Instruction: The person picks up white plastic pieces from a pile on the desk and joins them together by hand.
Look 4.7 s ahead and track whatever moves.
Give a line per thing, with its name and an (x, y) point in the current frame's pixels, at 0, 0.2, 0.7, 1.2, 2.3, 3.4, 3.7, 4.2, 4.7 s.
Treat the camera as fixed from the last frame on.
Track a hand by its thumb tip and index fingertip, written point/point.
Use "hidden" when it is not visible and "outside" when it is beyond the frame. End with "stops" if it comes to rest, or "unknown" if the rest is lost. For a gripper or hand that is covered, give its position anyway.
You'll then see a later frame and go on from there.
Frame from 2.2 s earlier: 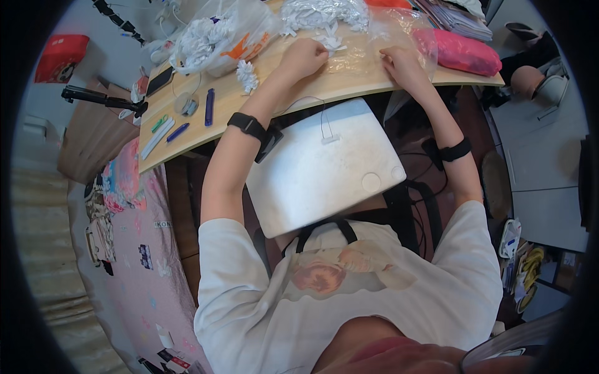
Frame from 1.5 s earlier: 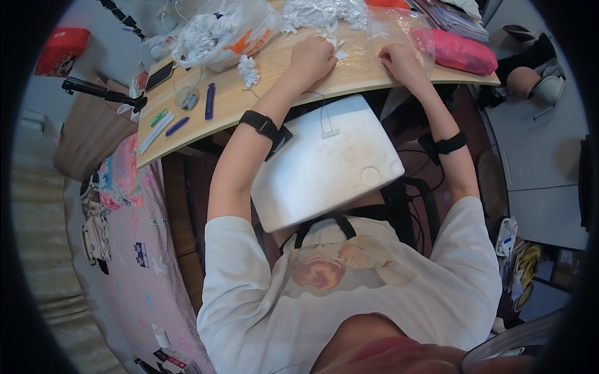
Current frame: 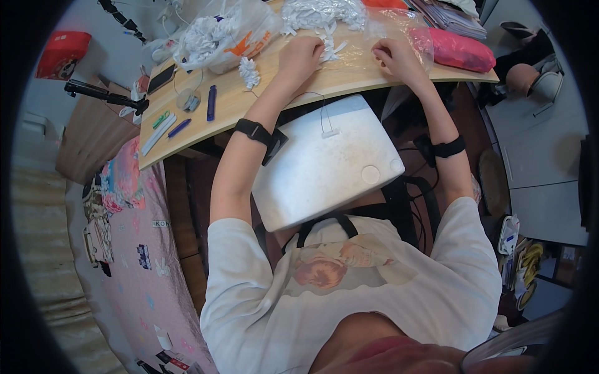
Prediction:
small white strip: hidden (321, 37) (317, 35) (283, 35) (294, 41) (296, 42) (296, 38) (295, 41) (292, 46)
left hand: (324, 48)/(321, 47) (323, 39)/(317, 38) (327, 40)/(321, 40) (296, 48)/(296, 50) (297, 47)/(298, 48) (297, 44)/(295, 49) (297, 43)/(295, 51) (291, 47)/(292, 51) (293, 48)/(293, 46)
right hand: (374, 52)/(374, 51) (370, 41)/(368, 39) (336, 4)/(330, 1) (316, 28)/(313, 22) (311, 42)/(301, 38) (302, 45)/(298, 40) (303, 38)/(299, 36) (310, 39)/(306, 34) (300, 45)/(297, 40)

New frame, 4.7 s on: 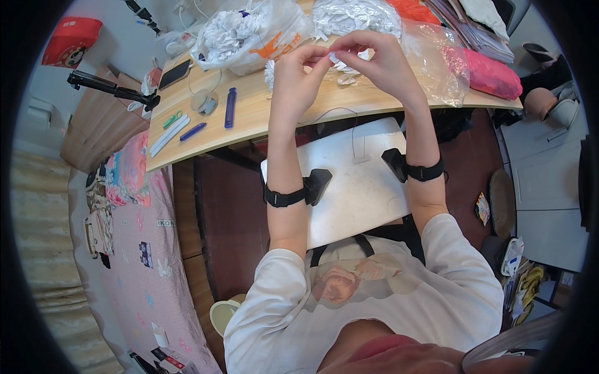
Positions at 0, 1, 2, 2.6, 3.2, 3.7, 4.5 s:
small white strip: (333, 57) (340, 59) (360, 123) (359, 132) (357, 142) (361, 154) (361, 154)
left hand: (330, 58)/(329, 55) (330, 68)/(326, 64) (355, 126)/(348, 130) (353, 134)/(346, 137) (348, 150)/(342, 150) (368, 142)/(348, 143) (416, 123)/(421, 92)
right hand: (339, 55)/(335, 49) (351, 49)/(345, 42) (367, 113)/(365, 112) (366, 123)/(366, 123) (368, 145)/(370, 143) (435, 57)/(437, 53) (447, 30)/(447, 22)

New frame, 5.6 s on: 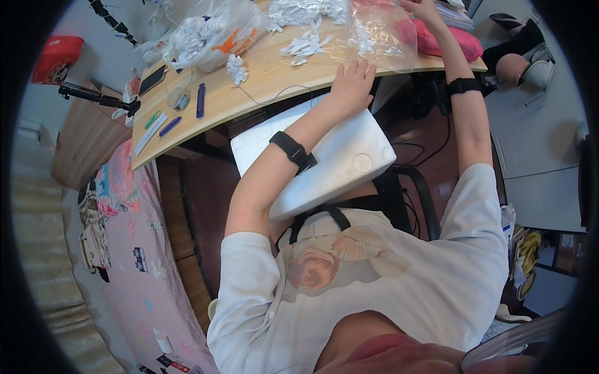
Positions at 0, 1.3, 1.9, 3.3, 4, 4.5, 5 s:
small white strip: hidden hidden hidden hidden (272, 36) (283, 33) (286, 32)
left hand: (369, 98)/(373, 66) (305, 62)/(299, 60) (302, 62)/(300, 61) (302, 52)/(300, 54) (271, 37)/(271, 35) (279, 36)/(282, 35) (281, 36)/(284, 38)
right hand: (399, 1)/outside (363, 55)/(364, 54) (315, 1)/outside (311, 16)/(314, 10) (304, 20)/(302, 18) (297, 21)/(292, 20) (294, 26)/(289, 25)

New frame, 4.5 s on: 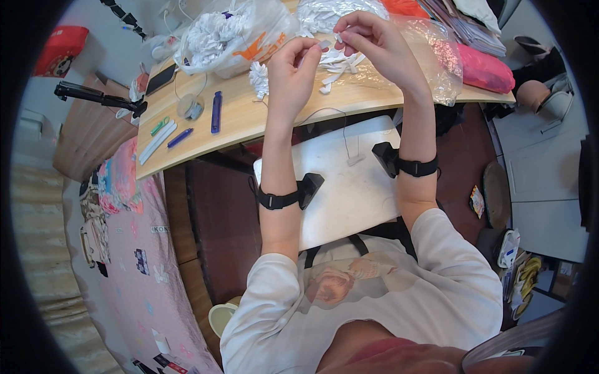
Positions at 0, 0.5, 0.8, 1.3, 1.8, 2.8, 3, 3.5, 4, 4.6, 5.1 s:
small white strip: (322, 45) (327, 45) (328, 45) (328, 42) (333, 36) (330, 44) (330, 43) (357, 51) (352, 115) (352, 125) (352, 141)
left hand: (318, 48)/(320, 46) (320, 49)/(323, 51) (321, 50)/(323, 52) (328, 50)/(326, 49) (318, 42)/(321, 46) (330, 49)/(329, 50) (325, 48)/(327, 49) (341, 57)/(339, 65) (340, 116)/(335, 128) (343, 125)/(335, 135) (344, 140)/(338, 147)
right hand: (343, 34)/(336, 31) (339, 40)/(331, 37) (338, 41)/(332, 37) (332, 45)/(327, 39) (352, 36)/(343, 33) (334, 43)/(332, 37) (338, 41)/(337, 35) (366, 44)/(362, 37) (360, 105)/(360, 104) (359, 115)/(358, 114) (361, 133)/(363, 133)

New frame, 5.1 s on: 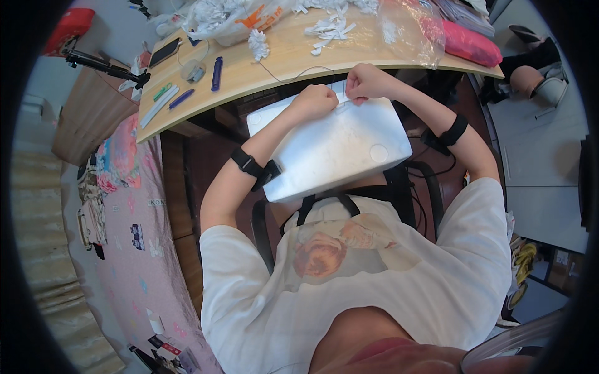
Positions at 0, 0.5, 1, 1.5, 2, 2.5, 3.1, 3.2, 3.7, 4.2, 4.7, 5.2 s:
small white strip: hidden hidden hidden (318, 43) (313, 50) (315, 53) (332, 51) (334, 53) (336, 56) (340, 58) (343, 59) (339, 62)
left hand: (334, 102)/(329, 109) (335, 110)/(331, 115) (325, 55)/(318, 58) (318, 48)/(315, 41) (315, 53)/(314, 46) (322, 54)/(318, 52) (346, 54)/(339, 53) (343, 56)/(337, 55) (341, 58)/(340, 59) (343, 60)/(341, 58) (344, 63)/(343, 60) (348, 66)/(345, 64)
right hand: (351, 95)/(352, 95) (354, 104)/(354, 103) (390, 55)/(389, 53) (399, 44)/(398, 43) (390, 44)/(394, 43) (390, 43)/(390, 41) (389, 44)/(389, 40) (389, 42)/(389, 38) (359, 56)/(353, 52) (355, 58)/(348, 53) stops

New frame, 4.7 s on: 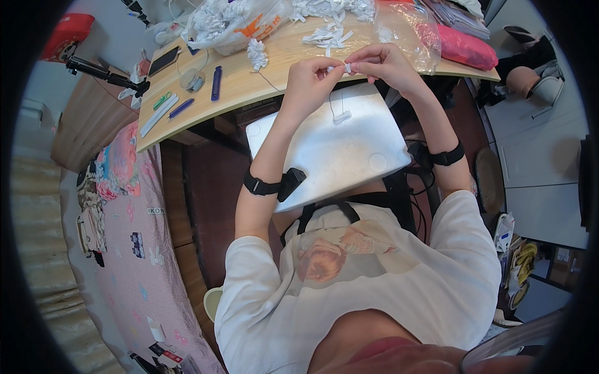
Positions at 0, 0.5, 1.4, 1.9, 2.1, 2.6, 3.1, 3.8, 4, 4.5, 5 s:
left hand: (342, 71)/(341, 69) (346, 74)/(343, 72) (342, 68)/(336, 70) (340, 67)/(334, 70) (338, 66)/(333, 68) (342, 68)/(335, 69) (339, 70)/(342, 59) (343, 77)/(340, 57) (342, 77)/(338, 61) (337, 79)/(333, 68) (347, 85)/(343, 72)
right hand: (352, 67)/(345, 63) (349, 70)/(345, 64) (357, 64)/(353, 60) (356, 63)/(354, 58) (358, 62)/(357, 57) (355, 68)/(352, 63) (351, 68)/(346, 63) (348, 72)/(346, 65) (348, 73)/(345, 66) (357, 70)/(349, 64) (358, 76)/(352, 69)

